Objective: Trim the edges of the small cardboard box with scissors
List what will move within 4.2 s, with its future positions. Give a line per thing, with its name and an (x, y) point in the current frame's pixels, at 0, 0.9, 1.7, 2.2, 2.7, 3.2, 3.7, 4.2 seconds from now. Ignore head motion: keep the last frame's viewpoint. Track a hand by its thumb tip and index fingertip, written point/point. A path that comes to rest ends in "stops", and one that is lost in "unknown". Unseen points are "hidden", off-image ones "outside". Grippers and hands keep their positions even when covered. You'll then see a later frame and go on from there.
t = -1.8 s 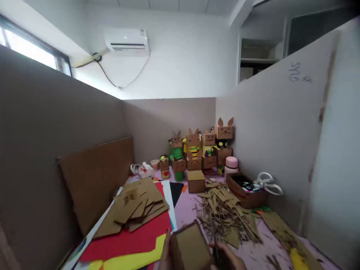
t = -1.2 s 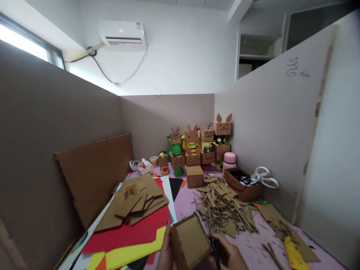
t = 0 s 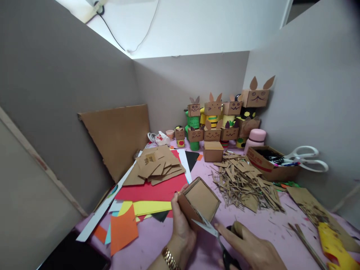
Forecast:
small cardboard box: (199, 204) (201, 206) (201, 209) (202, 208) (204, 209) (204, 209) (207, 210) (207, 209)
black-handled scissors: (219, 238) (222, 242) (219, 239) (219, 234) (219, 235) (219, 235) (220, 233) (220, 231)
left hand: (180, 191)/(189, 186) (181, 194)/(190, 189) (181, 196)/(191, 190) (182, 196)/(190, 191) (184, 196)/(191, 188) (183, 197)/(192, 190) (185, 197)/(191, 189) (187, 195)/(192, 188)
right hand: (233, 256)/(214, 228) (229, 254)/(218, 233) (226, 249)/(216, 232) (225, 245)/(218, 226) (223, 247)/(219, 230) (225, 248)/(218, 231) (225, 244)/(218, 228) (224, 241)/(218, 227)

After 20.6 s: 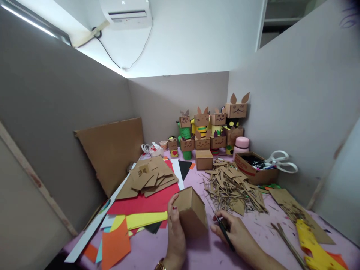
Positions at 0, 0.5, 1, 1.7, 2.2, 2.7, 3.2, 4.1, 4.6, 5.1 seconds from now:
left hand: (172, 208)/(175, 197) (176, 207)/(179, 197) (178, 207)/(180, 196) stops

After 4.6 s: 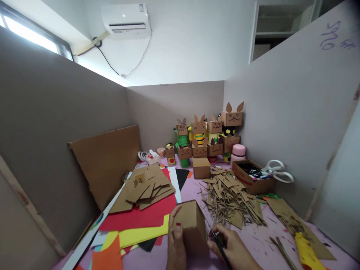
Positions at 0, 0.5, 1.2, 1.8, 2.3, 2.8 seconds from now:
small cardboard box: (191, 227) (192, 226) (191, 228) (191, 228) (191, 228) (183, 222)
left hand: (176, 220)/(177, 209) (176, 220)/(176, 207) (176, 220)/(179, 209) (177, 220)/(179, 209) (176, 220)/(179, 208) (163, 216)/(167, 205)

